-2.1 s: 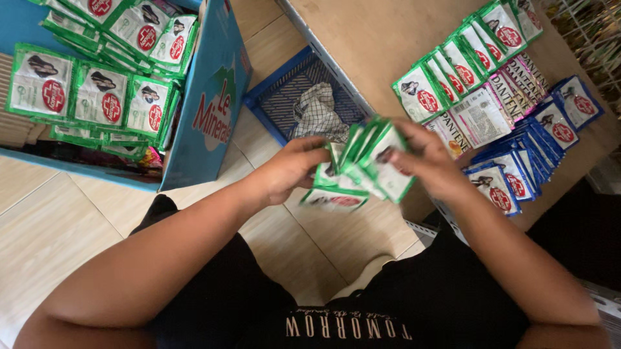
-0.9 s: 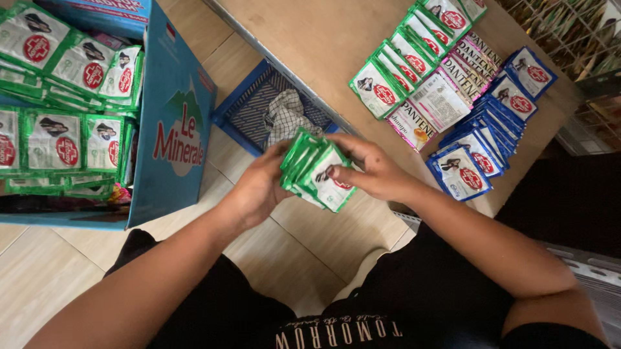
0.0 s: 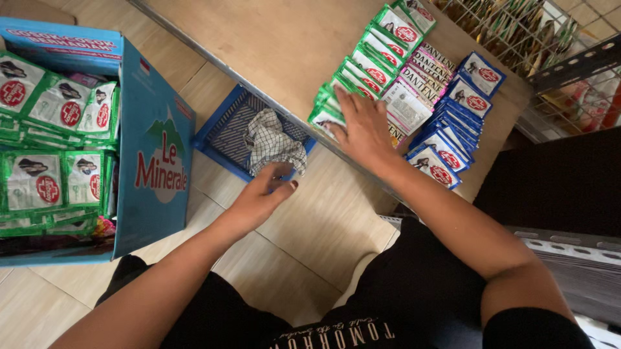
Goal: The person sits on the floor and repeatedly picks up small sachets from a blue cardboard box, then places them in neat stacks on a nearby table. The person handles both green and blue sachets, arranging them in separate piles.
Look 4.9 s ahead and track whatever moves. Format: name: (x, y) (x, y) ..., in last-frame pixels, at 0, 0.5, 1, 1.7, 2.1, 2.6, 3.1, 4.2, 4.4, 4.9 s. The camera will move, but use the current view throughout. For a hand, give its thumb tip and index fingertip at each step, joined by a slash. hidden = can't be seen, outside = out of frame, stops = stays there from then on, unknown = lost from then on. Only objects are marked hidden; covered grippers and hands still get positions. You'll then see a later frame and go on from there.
green Lifebuoy sachet strip: (330, 112) (334, 112) (335, 108) (348, 104) (351, 99) (348, 96) (347, 101) stops
left hand: (290, 186)/(290, 169) (305, 189)/(299, 159) (345, 150)/(319, 104) (346, 126)/(325, 86) (346, 116)/(330, 77) (345, 116)/(329, 73) (354, 132)/(329, 74) (353, 128)/(324, 75) (353, 128)/(321, 74) (352, 134)/(322, 75)
right hand: (328, 126)/(338, 87) (333, 123)/(335, 97) (346, 128)/(340, 98) (352, 155)/(353, 131) (353, 144)/(355, 122) (354, 137)/(349, 112) (358, 126)/(359, 92) (352, 125)/(366, 83) (353, 125)/(364, 86) (354, 120)/(359, 90)

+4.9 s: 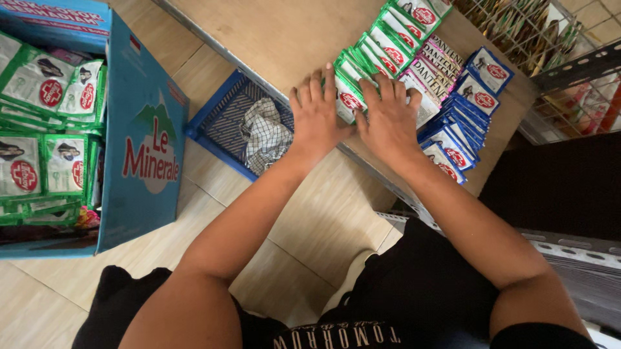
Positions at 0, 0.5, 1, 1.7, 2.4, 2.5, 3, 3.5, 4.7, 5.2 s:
green Lifebuoy sachet strip: (349, 97) (348, 93) (344, 103) (342, 99) (334, 101) stops
green Lifebuoy sachet strip: (21, 167) (21, 167) (21, 167) (21, 167) (21, 167) (21, 167) (21, 167) outside (294, 192) (290, 177)
left hand: (354, 128)/(325, 65) (355, 122)/(319, 57) (325, 88)/(323, 80) (335, 96)/(321, 71) (313, 72)/(303, 48) (312, 71)/(303, 46) (279, 123)/(264, 96) (90, 150)/(71, 151) (279, 180)/(265, 145) (280, 200)/(284, 188)
right hand: (357, 114)/(363, 82) (356, 115)/(359, 86) (364, 105)/(360, 89) (350, 114)/(355, 83) (319, 167)/(306, 146) (318, 169)/(304, 148) (307, 173)/(289, 140) (298, 179)/(279, 152) (312, 185)/(302, 177) (324, 146)/(319, 141)

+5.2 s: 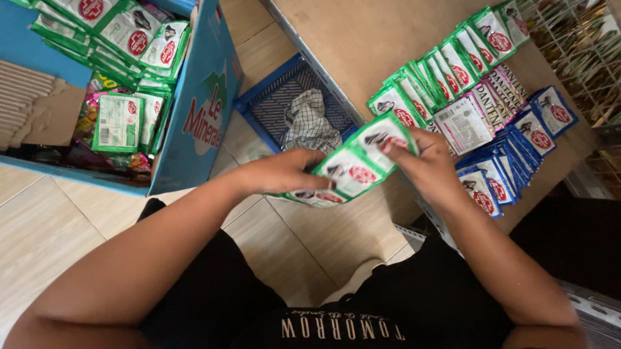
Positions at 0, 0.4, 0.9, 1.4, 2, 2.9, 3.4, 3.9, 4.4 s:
green Lifebuoy sachet strip: (354, 167) (359, 160) (351, 160) (354, 166) (355, 163) (342, 182) (370, 162) (353, 169) (377, 69)
left hand: (332, 187)/(334, 178) (334, 176)/(337, 185) (320, 142)/(343, 137) (347, 195)/(343, 145) (323, 155)/(333, 149) (328, 160)/(335, 163) (321, 161)/(323, 140) (332, 145)/(345, 153) (329, 141)/(332, 129)
right hand: (385, 148)/(380, 143) (391, 137)/(392, 124) (362, 166)/(360, 141) (364, 168)/(366, 152) (381, 156)/(378, 132) (361, 183)/(356, 155) (382, 161)/(381, 139) (359, 170)/(356, 146) (381, 76)/(390, 39)

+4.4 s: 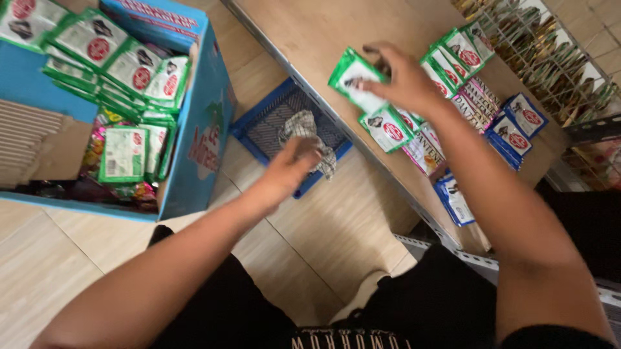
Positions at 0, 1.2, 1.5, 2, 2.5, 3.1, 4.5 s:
green Lifebuoy sachet strip: (386, 128) (386, 128) (386, 128) (386, 128) (386, 128) (393, 121) (375, 114)
green Lifebuoy sachet strip: (359, 81) (369, 42) (378, 41) stops
green Lifebuoy sachet strip: (131, 153) (131, 153) (131, 153) (90, 145) (109, 115) (279, 221) (333, 232)
left hand: (318, 155)/(319, 142) (318, 173)/(317, 157) (278, 124)/(265, 105) (171, 131)/(150, 137) (109, 85)/(95, 112) (330, 264)/(322, 251) (321, 242)/(311, 241)
right hand: (363, 88)/(369, 52) (358, 48)/outside (310, 126)/(309, 69) (291, 171)/(275, 130) (292, 195)/(276, 162) (344, 144)/(336, 125) (362, 146)/(370, 130)

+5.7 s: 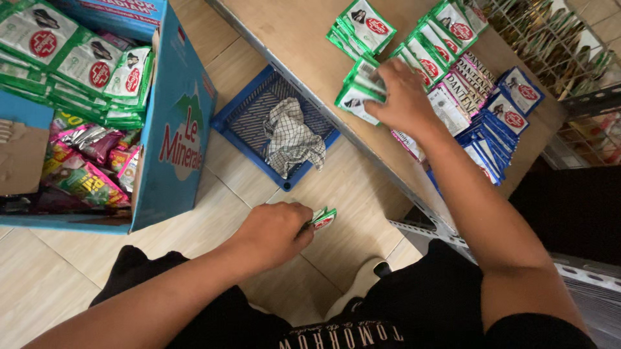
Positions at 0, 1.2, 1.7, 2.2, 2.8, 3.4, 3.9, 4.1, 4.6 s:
green Lifebuoy sachet strip: (362, 92) (333, 48) (331, 51) (338, 57) stops
green Lifebuoy sachet strip: (321, 219) (315, 206) (317, 206) (320, 206) (316, 200) stops
folded stack of green sachets: (412, 66) (412, 66) (412, 66) (375, 103) (390, 89) (391, 90) (390, 92) stops
left hand: (311, 231)/(302, 227) (305, 218)/(295, 217) (306, 218)/(295, 218) (308, 218)/(299, 218) (305, 212)/(295, 211) stops
right hand: (367, 107)/(376, 78) (341, 48)/(339, 18) (321, 79)/(329, 18) (356, 104)/(377, 86) (402, 84)/(402, 72) (401, 89)/(403, 75) (397, 96)/(410, 74) (398, 97)/(412, 77) (406, 84)/(407, 84)

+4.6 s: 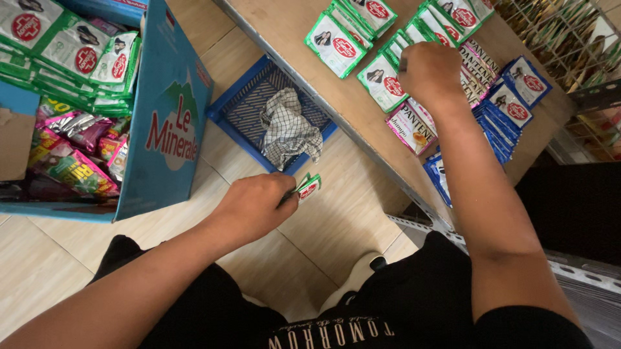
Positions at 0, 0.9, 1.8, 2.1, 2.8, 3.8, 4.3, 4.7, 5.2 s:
green Lifebuoy sachet strip: (307, 186) (289, 160) (286, 132) (283, 140) (307, 119) (296, 139) (299, 148) (361, 91) (361, 91)
left hand: (295, 199)/(286, 198) (280, 159)/(274, 155) (251, 128)/(263, 118) (271, 136)/(266, 109) (270, 146)/(277, 140) (274, 161)/(261, 121) (269, 158)/(260, 122) (271, 157)/(271, 131) (273, 157)/(273, 134)
right hand: (405, 71)/(405, 71) (305, 170)/(290, 144) (315, 121)/(303, 79) (311, 143)/(287, 97) (339, 117)/(324, 76) (309, 150)/(296, 112) (303, 154)/(284, 125) (361, 97)/(369, 59) (363, 105)/(372, 53)

